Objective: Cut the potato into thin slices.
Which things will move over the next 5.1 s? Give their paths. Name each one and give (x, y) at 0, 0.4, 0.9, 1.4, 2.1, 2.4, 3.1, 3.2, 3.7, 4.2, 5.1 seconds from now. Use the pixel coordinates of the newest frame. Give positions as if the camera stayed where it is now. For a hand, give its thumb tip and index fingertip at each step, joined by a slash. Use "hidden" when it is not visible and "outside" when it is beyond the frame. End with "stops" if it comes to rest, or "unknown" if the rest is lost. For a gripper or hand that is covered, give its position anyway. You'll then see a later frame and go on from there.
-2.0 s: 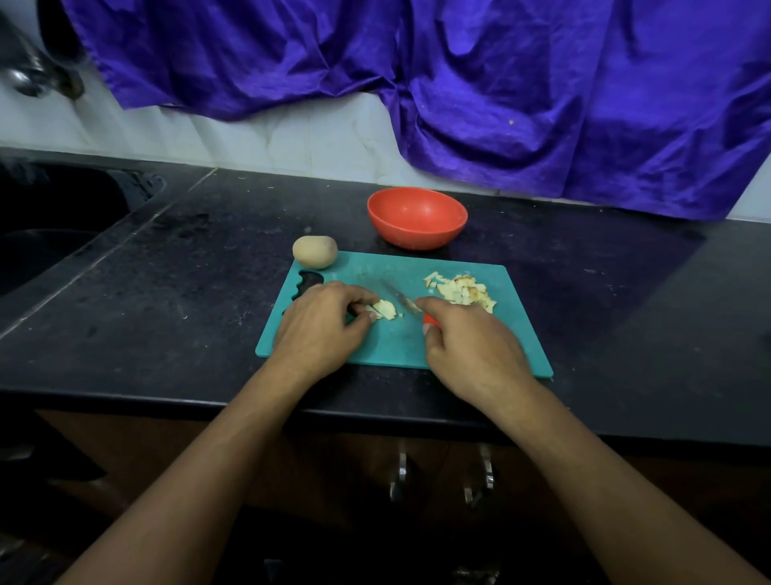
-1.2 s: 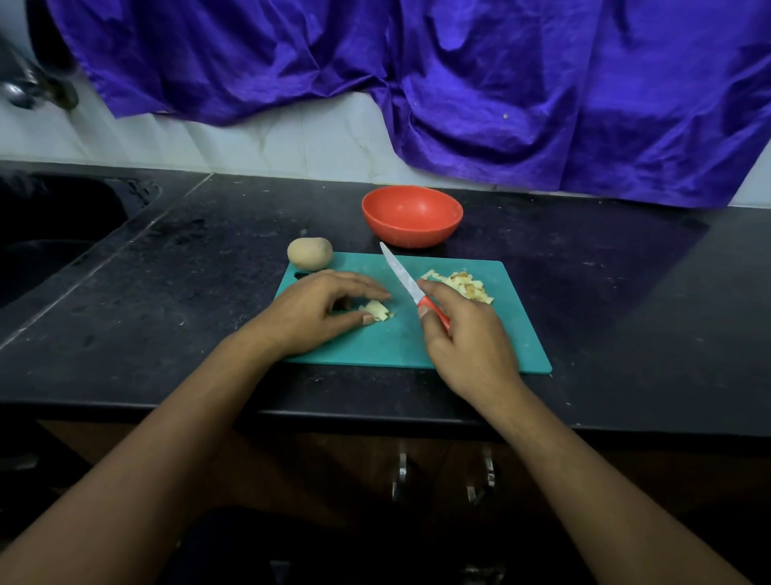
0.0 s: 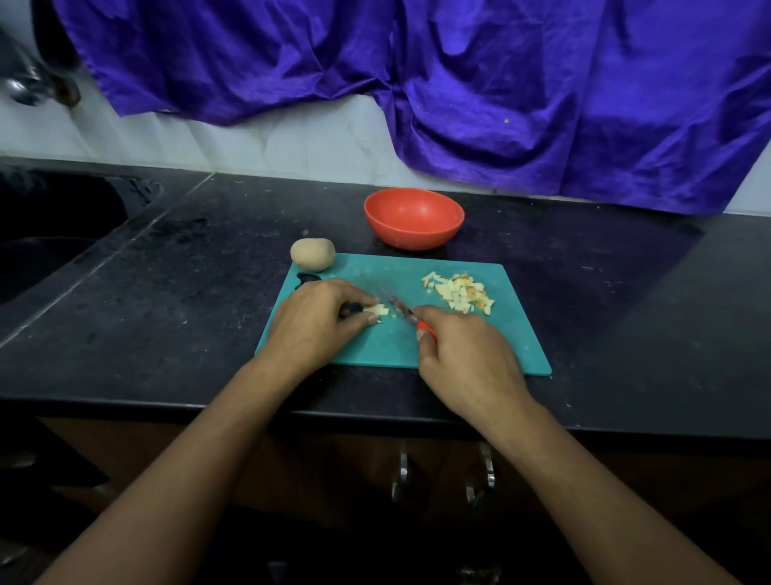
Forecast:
red-handled knife: (412, 317) (399, 314) (405, 308) (405, 314) (394, 313) (396, 313) (399, 307) (393, 313) (382, 312) (392, 319) (418, 316)
small bunch of potato strips: (377, 311) (382, 310) (379, 308) (371, 307) (374, 309) (377, 310) (376, 309) (374, 310) (374, 308) (367, 309) (391, 302)
left hand: (375, 313)/(378, 296) (381, 304)/(377, 294) (380, 301)/(370, 295) (370, 310)/(367, 296) (363, 310)/(366, 298) (367, 308)/(372, 299) (375, 306)/(368, 301) (374, 305)/(369, 301) (373, 305)/(371, 302) (365, 314)/(360, 304) (362, 307)/(359, 306)
right hand: (422, 322)/(411, 307) (407, 316)/(397, 304) (416, 315)/(407, 300) (412, 317)/(402, 298) (404, 318)/(393, 299) (405, 319)/(394, 301) (411, 314)/(398, 283) (405, 320)/(389, 293) (405, 333)/(382, 297) (403, 324)/(386, 293) (427, 319)/(414, 296)

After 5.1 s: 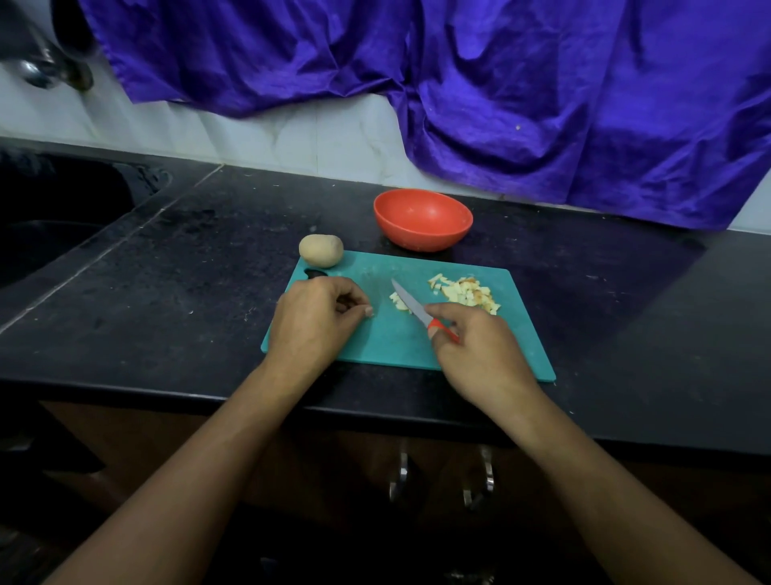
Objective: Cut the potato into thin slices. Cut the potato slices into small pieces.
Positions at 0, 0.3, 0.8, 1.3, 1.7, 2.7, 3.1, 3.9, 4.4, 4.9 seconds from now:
red-handled knife: (425, 317) (387, 332) (454, 311) (424, 295) (424, 295) (430, 290) (430, 292) (444, 273) (453, 262) (437, 269)
potato: (320, 250) (320, 250) (320, 250) (329, 253) (335, 255) (358, 284) (367, 282) (382, 286) (401, 275) (381, 278)
small bunch of potato strips: (399, 302) (402, 301) (446, 288) hidden hidden hidden hidden hidden hidden hidden
left hand: (370, 306)/(366, 304) (337, 292)/(349, 281) (341, 291)/(351, 285) (340, 256)/(342, 249) (348, 270)/(342, 236) (370, 312)/(368, 248) (378, 302)/(368, 259) (370, 286)/(374, 267) (368, 278)/(367, 245) (377, 300)/(370, 268)
right hand: (434, 321)/(422, 297) (402, 338)/(383, 304) (467, 319)/(454, 296) (434, 307)/(424, 279) (435, 307)/(425, 277) (439, 303)/(436, 276) (438, 303)/(434, 274) (409, 272)/(415, 290) (389, 310)/(409, 258) (390, 284)/(401, 270)

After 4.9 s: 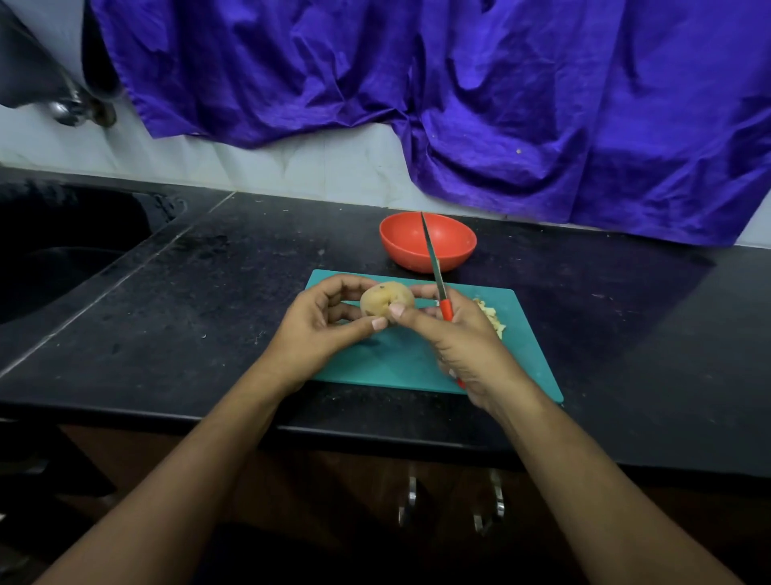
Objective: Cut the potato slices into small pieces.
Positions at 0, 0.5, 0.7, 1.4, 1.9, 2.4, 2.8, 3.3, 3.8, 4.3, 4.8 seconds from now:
red-handled knife: (442, 292) (443, 307) (453, 308) (452, 305) (453, 314) (440, 302) (450, 298) (419, 310) (402, 316) (384, 311) (383, 315)
potato: (387, 302) (369, 308) (368, 309) (368, 309) (371, 311) stops
left hand: (383, 324)/(377, 292) (371, 330)/(362, 296) (371, 331)/(360, 296) (371, 332)/(361, 297) (376, 334)/(365, 298) (376, 334)/(363, 298) (382, 330)/(367, 299) (395, 339)/(372, 301) (385, 337)/(366, 297) stops
right hand: (396, 307)/(406, 293) (456, 324)/(439, 297) (466, 315)/(462, 295) (469, 323)/(447, 290) (472, 336)/(449, 305) (462, 324)/(444, 283) (456, 315)/(444, 292) (426, 322)/(411, 289) (413, 323)/(423, 336) (402, 343)/(407, 330) (400, 346)/(400, 334)

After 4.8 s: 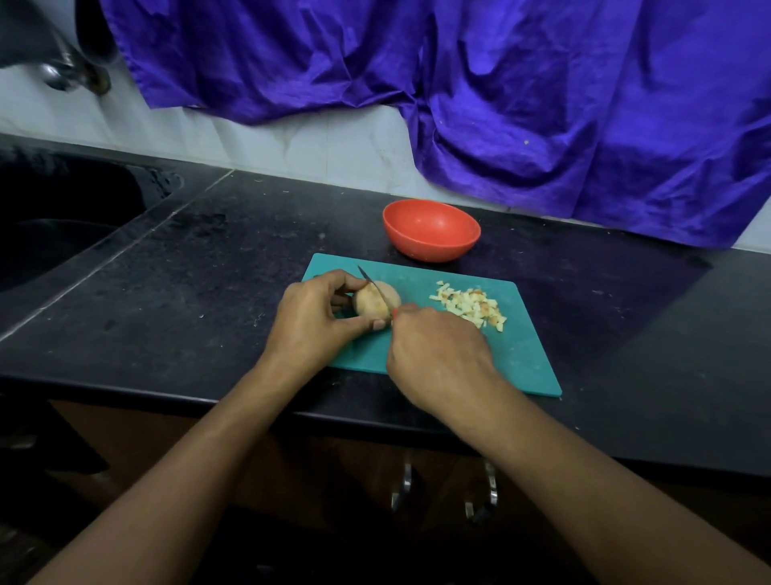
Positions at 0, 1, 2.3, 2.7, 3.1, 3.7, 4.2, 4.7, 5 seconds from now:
red-handled knife: (387, 302) (391, 322) (454, 269) (456, 269) (458, 268) (462, 267) (461, 266) (459, 269) (453, 269)
potato: (376, 302) (379, 301) (410, 289) (410, 289) (410, 289) (417, 305) (400, 306) (398, 313) (396, 313)
potato half: hidden hidden (364, 281) (350, 265) (347, 266) stops
left hand: (383, 324)/(368, 288) (383, 323)/(366, 288) (376, 290)/(357, 267) (354, 265)/(349, 258) (382, 281)/(400, 250) (428, 298)/(393, 318) (391, 314)/(403, 279) (424, 327)/(394, 291) (411, 323)/(399, 291)
right hand: (403, 334)/(402, 322) (404, 343)/(401, 339) (458, 283)/(450, 313) (459, 284)/(449, 312) (463, 283)/(451, 312) (465, 282)/(453, 310) (465, 282)/(452, 311) (462, 283)/(448, 310) (457, 283)/(442, 308)

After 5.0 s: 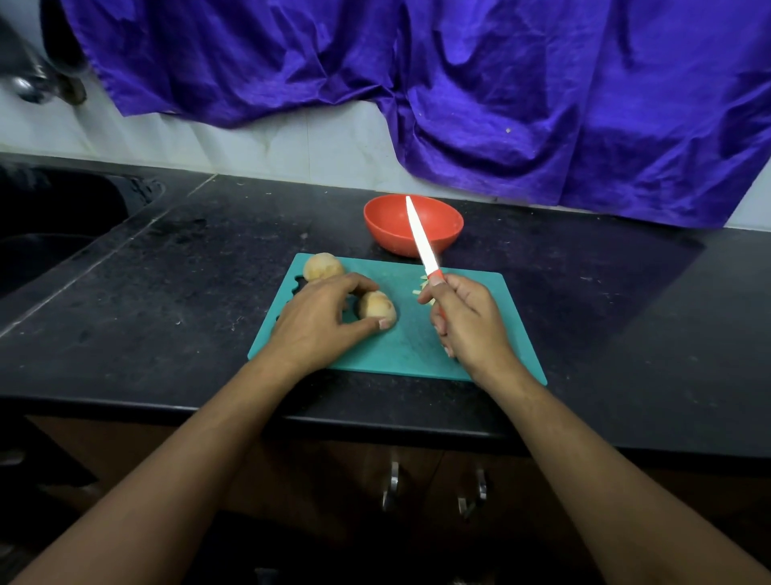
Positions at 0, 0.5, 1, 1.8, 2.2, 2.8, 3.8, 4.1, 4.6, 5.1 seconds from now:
red-handled knife: (430, 262) (426, 263) (424, 265) (417, 272) (414, 279) (411, 297) (395, 299) (391, 305) (396, 321) (411, 330)
right hand: (435, 276)/(422, 303) (432, 276)/(420, 302) (432, 277)/(416, 296) (426, 282)/(416, 300) (425, 292)/(410, 271) (423, 301)/(400, 279) (397, 309)/(386, 305) (401, 333)/(384, 296) (407, 356)/(394, 300) (418, 338)/(405, 306)

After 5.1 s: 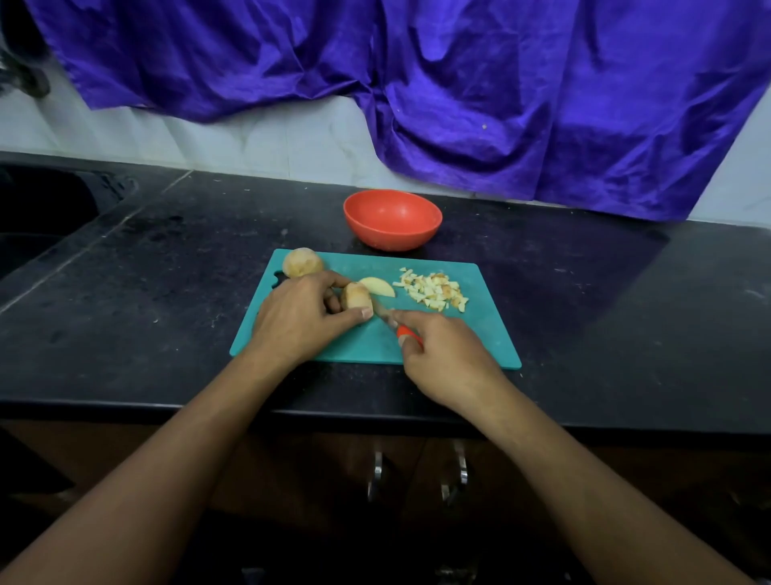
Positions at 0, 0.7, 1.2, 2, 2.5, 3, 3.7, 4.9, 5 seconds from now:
red-handled knife: (392, 322) (381, 308) (383, 308) (383, 293) (380, 288) (372, 309) (370, 300) (392, 299) (382, 295)
right hand: (398, 330)/(385, 299) (389, 313)/(367, 289) (389, 317)/(368, 286) (393, 303)/(402, 318) (390, 296)/(400, 308) (374, 329)/(380, 336) (377, 329)/(379, 326) (398, 311)/(411, 339) (391, 309)/(403, 333)

